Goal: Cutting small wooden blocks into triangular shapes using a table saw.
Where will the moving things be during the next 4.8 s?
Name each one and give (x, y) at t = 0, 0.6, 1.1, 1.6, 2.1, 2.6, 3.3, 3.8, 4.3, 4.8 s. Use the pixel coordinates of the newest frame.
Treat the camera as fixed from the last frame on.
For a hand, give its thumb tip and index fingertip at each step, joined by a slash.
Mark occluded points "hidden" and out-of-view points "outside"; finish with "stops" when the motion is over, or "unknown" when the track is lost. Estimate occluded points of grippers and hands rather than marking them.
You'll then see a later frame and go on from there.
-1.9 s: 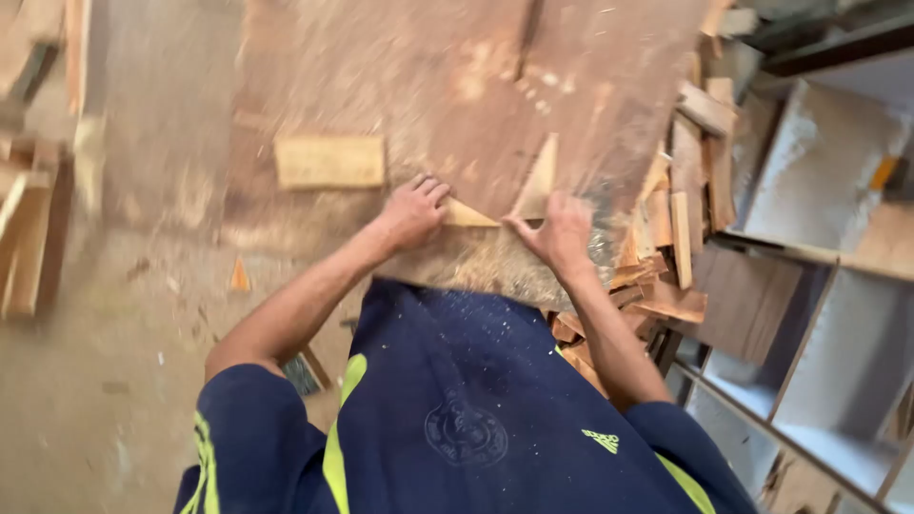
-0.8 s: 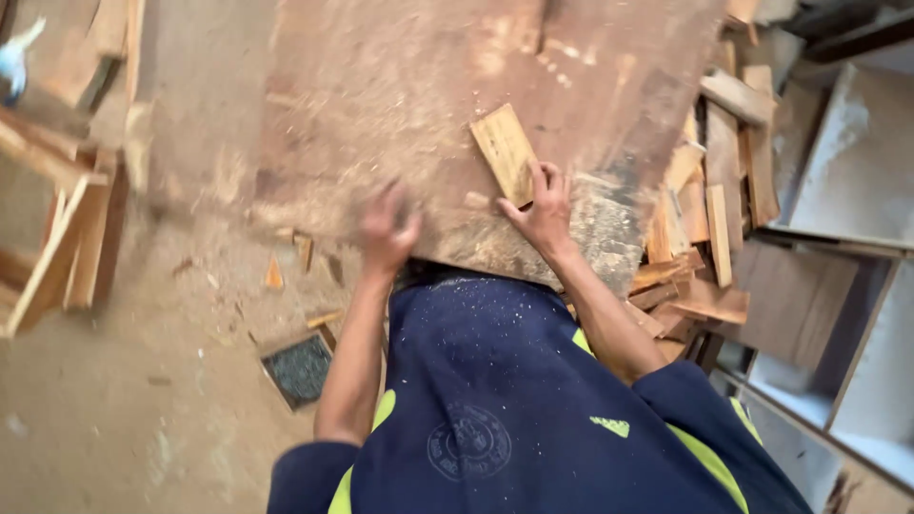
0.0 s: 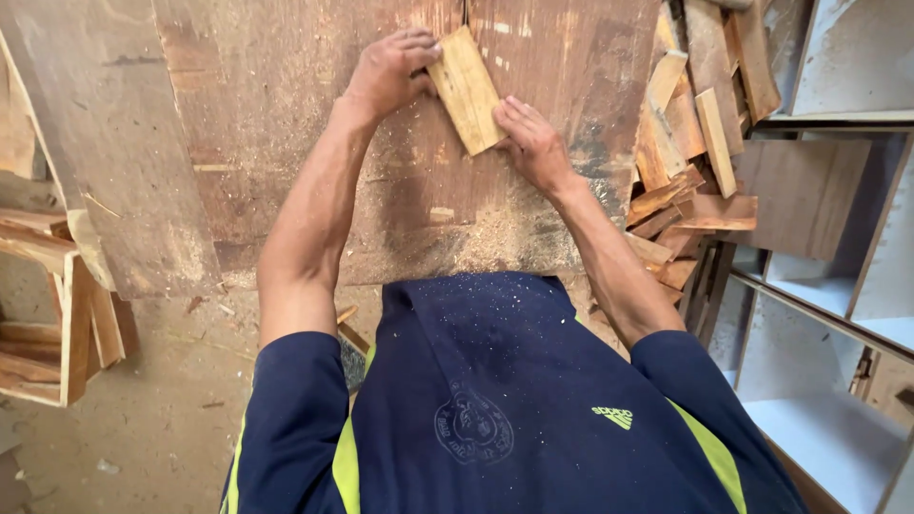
small rectangular wooden block: (466, 90) (474, 71) (468, 48) (462, 42) (465, 27) hidden hidden hidden hidden hidden
triangular wooden piece: hidden hidden hidden hidden hidden (400, 207) (286, 370) hidden hidden hidden
triangular wooden piece: hidden hidden hidden hidden hidden (467, 182) (293, 360) hidden hidden hidden
left hand: (430, 75)/(436, 55) (439, 58)/(445, 29) (432, 31)/(441, 6) (425, 26)/outside (433, 4)/outside (364, 204)/(367, 171) (305, 399)/(258, 392) (405, 361)/(397, 362) (582, 297)/(589, 288) (586, 271)/(580, 275)
right hand: (500, 134)/(495, 114) (510, 119)/(500, 90) (506, 96)/(491, 66) (492, 95)/(484, 62) (492, 75)/(487, 48) (467, 227)/(484, 199) (339, 416)/(323, 389) (480, 353)/(485, 345) (555, 354)/(559, 351) (581, 307)/(585, 308)

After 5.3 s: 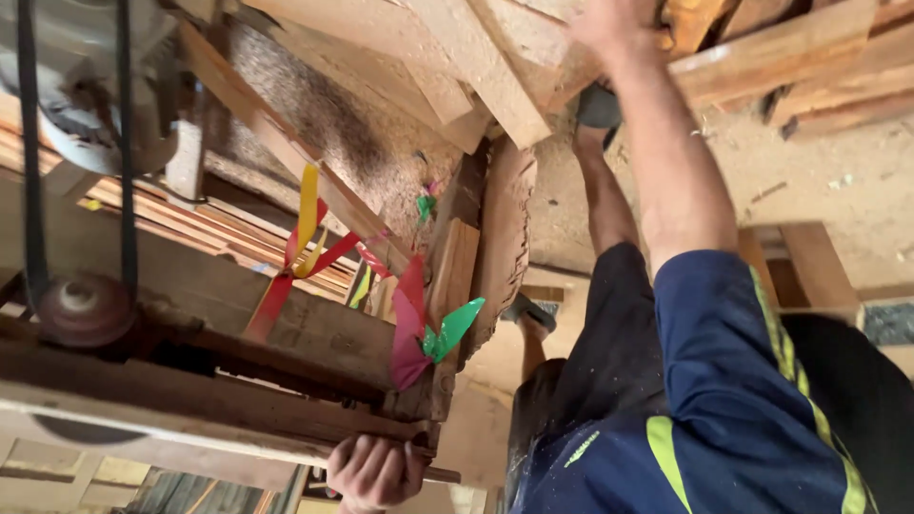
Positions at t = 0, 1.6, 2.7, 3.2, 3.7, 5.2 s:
long pale wooden plank: (486, 64) (501, 57) outside outside outside outside
right hand: (569, 14)/(583, 7) (502, 120)/(558, 70) unknown

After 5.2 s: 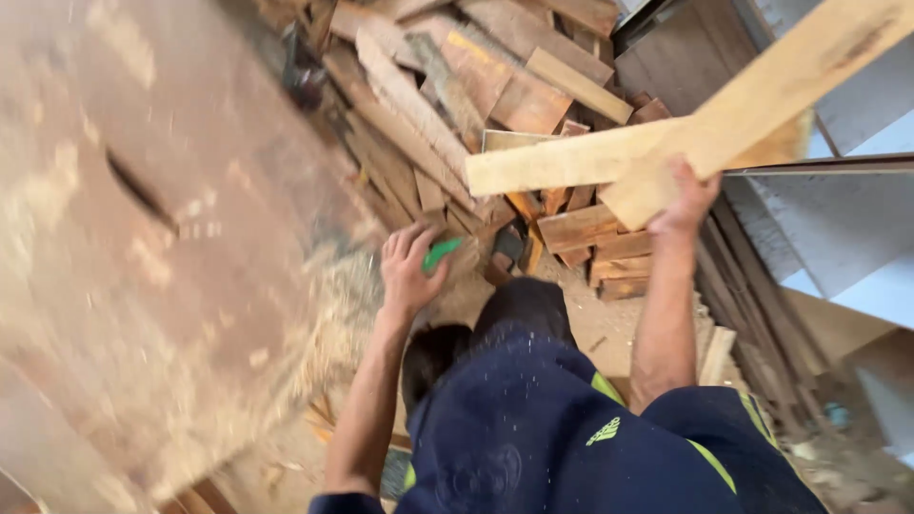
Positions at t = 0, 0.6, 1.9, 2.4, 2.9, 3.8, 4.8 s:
long pale wooden plank: (757, 103) (536, 165) (343, 229) (317, 186) (314, 174) (335, 154) (276, 191)
long pale wooden plank: (593, 157) (417, 300) (361, 329) stops
short pale wooden block: hidden hidden hidden hidden hidden (138, 370) (164, 423)
left hand: (443, 254)/(434, 231) (338, 332)/(338, 326) (306, 308)/(265, 287) (271, 266)/(234, 262) (274, 255)/(232, 245) (222, 340)/(179, 321) (262, 251)/(223, 241)
right hand: (672, 158)/(703, 133) (517, 221)/(517, 204) (384, 231)/(351, 190) (365, 194)/(328, 147) (357, 185)/(325, 150) (352, 177)/(323, 144) (340, 175)/(289, 130)

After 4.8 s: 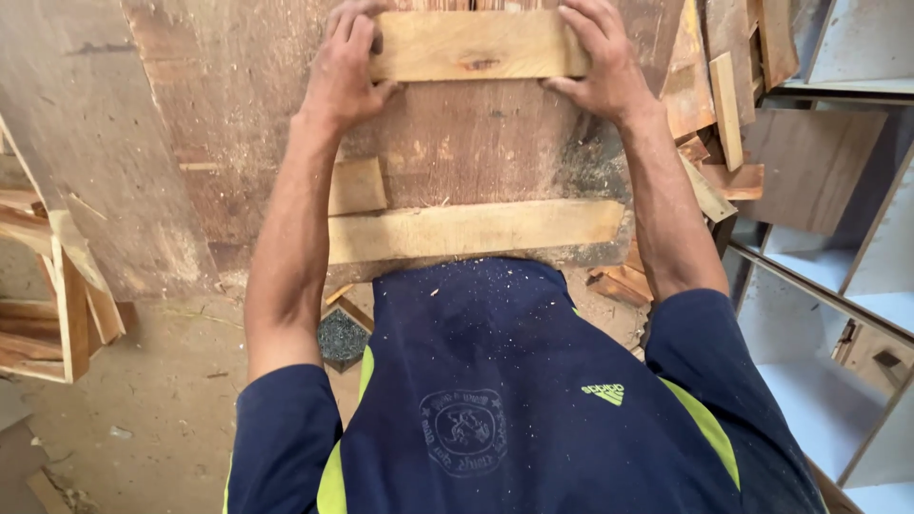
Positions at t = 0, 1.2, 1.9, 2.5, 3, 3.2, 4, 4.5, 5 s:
long pale wooden plank: (474, 230) (474, 230) (474, 230) (474, 230) (474, 230) (474, 230) (474, 230) (474, 230) (473, 270)
short pale wooden block: hidden hidden outside (279, 59) (283, 65) (284, 62) (290, 66) (295, 144) (340, 212)
short wooden block with slanted end: hidden hidden (580, 11) (503, 119) (477, 56) (490, 53) outside (548, 55) (365, 209)
left hand: (392, 85)/(373, 43) (397, 67)/(371, 5) (301, 42)/outside (285, 118)/(240, 99) (288, 117)/(248, 101) (287, 119)/(251, 103) (293, 116)/(254, 100) (277, 205)/(229, 170) (333, 230)/(312, 180)
right hand: (543, 88)/(563, 7) (546, 73)/(561, 8) (551, 77)/(610, 28) (540, 139)/(527, 101) (486, 103)/(482, 50) (502, 99)/(491, 50) (501, 41)/outside (545, 97)/(552, 54) (415, 290)/(397, 235)

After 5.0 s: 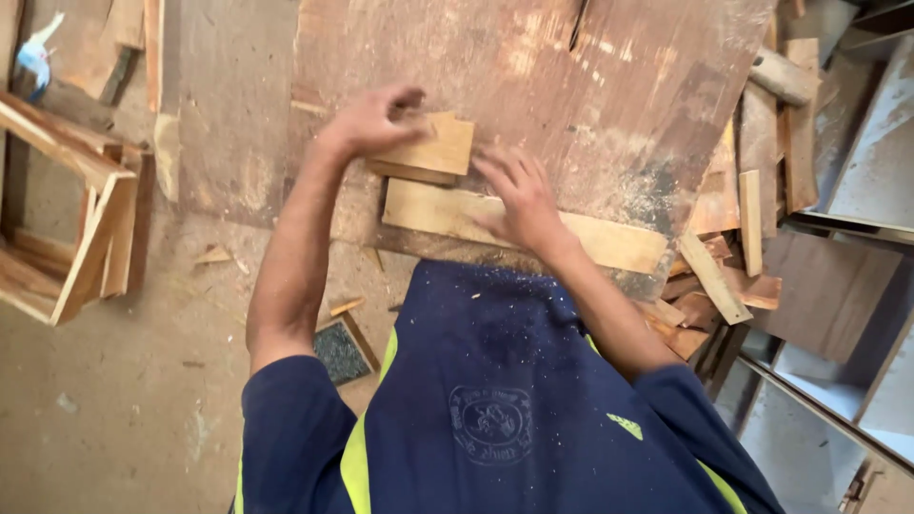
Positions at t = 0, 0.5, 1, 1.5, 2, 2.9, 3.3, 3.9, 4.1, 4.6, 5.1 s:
long pale wooden plank: (521, 228) (653, 214) (622, 87) (628, 58) (637, 33) (587, 82) (587, 43) (595, 14) (602, 0) (569, 110) (546, 56)
short pale wooden block: (414, 147) (391, 193) (363, 177) (363, 177) (363, 177) hidden hidden hidden hidden hidden hidden
short wooden block with slanted end: (443, 144) (416, 197) stops
left hand: (430, 126)/(420, 88) (404, 207)/(418, 160) (503, 95)/(501, 51) (505, 51)/(504, 9) (513, 24)/outside (506, 87)/(507, 47) (509, 46)/outside (515, 12)/outside outside (443, 146)/(443, 73) (498, 65)/(508, 35)
right hand: (470, 221)/(478, 156) (652, 239)/(675, 194) (622, 124)/(651, 66) (625, 96)/(659, 44) (628, 64)/(666, 14) (593, 119)/(634, 53) (627, 87)/(659, 29) (633, 56)/(668, 7) (639, 51)/outside (590, 140)/(610, 89) (585, 94)/(601, 50)

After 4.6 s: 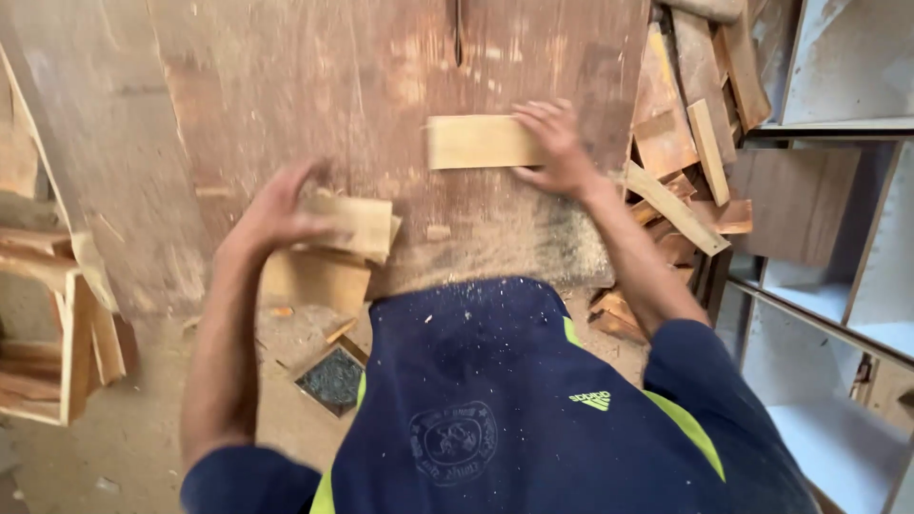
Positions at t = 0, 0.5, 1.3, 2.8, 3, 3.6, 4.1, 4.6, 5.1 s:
long pale wooden plank: (486, 141) (449, 89) (452, 40) hidden hidden hidden hidden hidden hidden
short wooden block with slanted end: (337, 284) (337, 284) (337, 284) (330, 290) (316, 299) (345, 316) (251, 300) (390, 343) hidden
short pale wooden block: (388, 234) (388, 234) (388, 234) (388, 234) (373, 234) (363, 228) hidden hidden hidden
short pale wooden block: (353, 226) (366, 212) (366, 212) hidden hidden hidden hidden hidden hidden
short pale wooden block: hidden hidden hidden (331, 240) (323, 238) (340, 234) (284, 254) (388, 287) hidden
left hand: (353, 233)/(334, 156) (400, 116)/(400, 85) (401, 66)/(399, 30) (301, 316)/(309, 271) (280, 318)/(259, 284) (286, 328)/(219, 314) (246, 308)/(228, 298) (432, 309)/(415, 302) (669, 326)/(671, 316)
right hand: (513, 170)/(516, 117) (498, 120)/(501, 73) (501, 81)/(506, 37) (391, 263)/(374, 211) (370, 276)/(348, 211) (365, 248)/(366, 195) (315, 291)/(309, 244) (595, 346)/(587, 324) (697, 340)/(694, 334)

